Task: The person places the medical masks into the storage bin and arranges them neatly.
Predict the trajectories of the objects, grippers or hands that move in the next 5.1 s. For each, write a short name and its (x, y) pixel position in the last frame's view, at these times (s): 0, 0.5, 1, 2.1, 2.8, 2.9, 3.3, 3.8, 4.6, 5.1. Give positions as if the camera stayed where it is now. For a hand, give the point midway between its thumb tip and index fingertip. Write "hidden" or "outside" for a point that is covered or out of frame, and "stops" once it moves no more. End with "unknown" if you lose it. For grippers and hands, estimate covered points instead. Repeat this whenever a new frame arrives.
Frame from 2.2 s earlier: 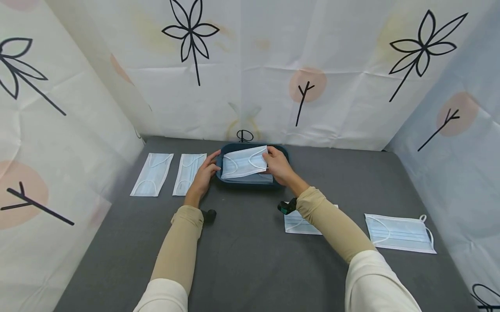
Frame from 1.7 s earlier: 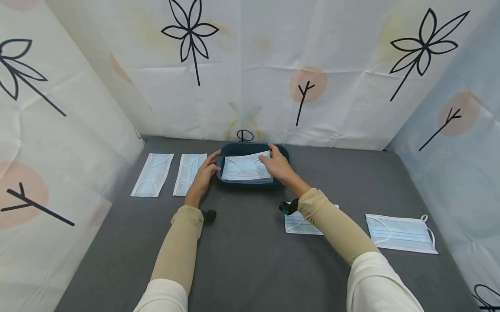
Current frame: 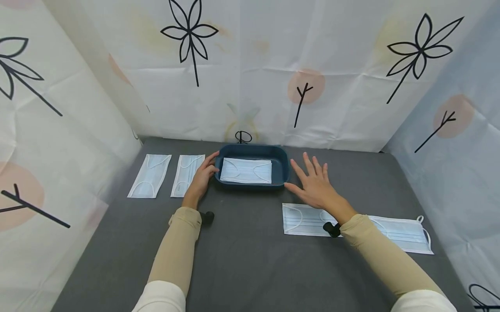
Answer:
light blue medical mask: (312, 219) (312, 219) (312, 219) (312, 219) (314, 212) (314, 211) (311, 199) (306, 180) (290, 161) (277, 153)

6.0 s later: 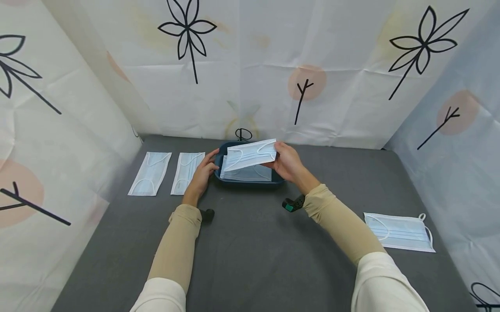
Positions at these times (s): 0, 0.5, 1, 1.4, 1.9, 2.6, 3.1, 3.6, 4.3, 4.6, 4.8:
light blue medical mask: (251, 154) (246, 156) (244, 160) (244, 162) (245, 165) stops
right hand: (272, 141) (265, 144) (260, 146) (260, 146) (259, 145) (255, 151) (263, 155) unknown

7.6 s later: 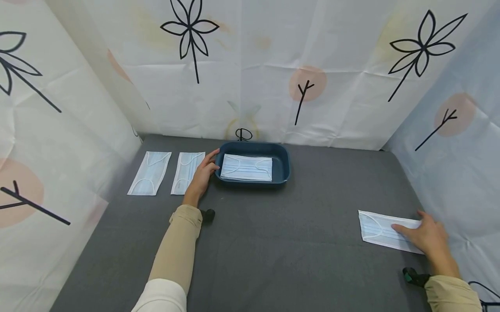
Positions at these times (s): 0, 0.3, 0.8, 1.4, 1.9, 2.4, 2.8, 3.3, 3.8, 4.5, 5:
light blue medical mask: (392, 231) (391, 230) (387, 228) (371, 212) (355, 197) (344, 182) (331, 173) (311, 166) (294, 162) (273, 156) (261, 154)
right hand: (410, 219) (408, 219) (415, 217) (397, 207) (378, 189) (367, 175) (354, 166) (333, 159) (316, 152) (296, 146) (283, 144)

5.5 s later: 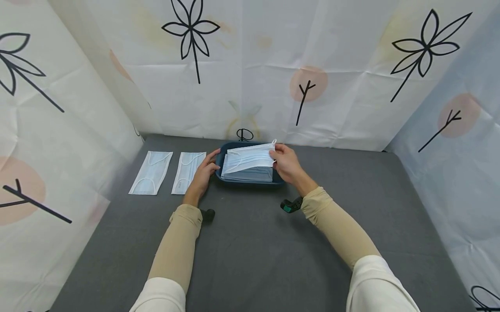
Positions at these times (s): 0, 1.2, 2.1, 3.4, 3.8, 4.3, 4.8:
right hand: (270, 147) (264, 151) (257, 154) (280, 162) (282, 163) (286, 164) (286, 164)

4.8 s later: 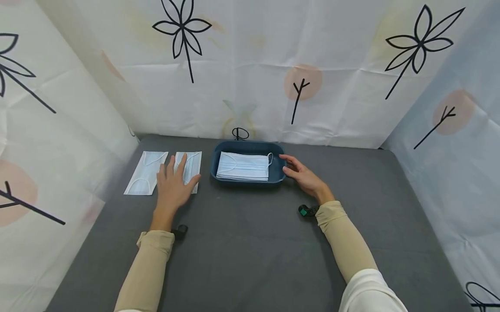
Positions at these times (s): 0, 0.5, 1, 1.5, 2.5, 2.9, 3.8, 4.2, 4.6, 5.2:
light blue medical mask: (187, 172) (187, 172) (185, 173) (184, 169) (181, 153) (191, 144) (224, 147) (232, 152) (247, 153) (247, 160)
left hand: (189, 165) (180, 171) (176, 176) (170, 176) (166, 164) (174, 156) (200, 145) (209, 143) (225, 141) (226, 148)

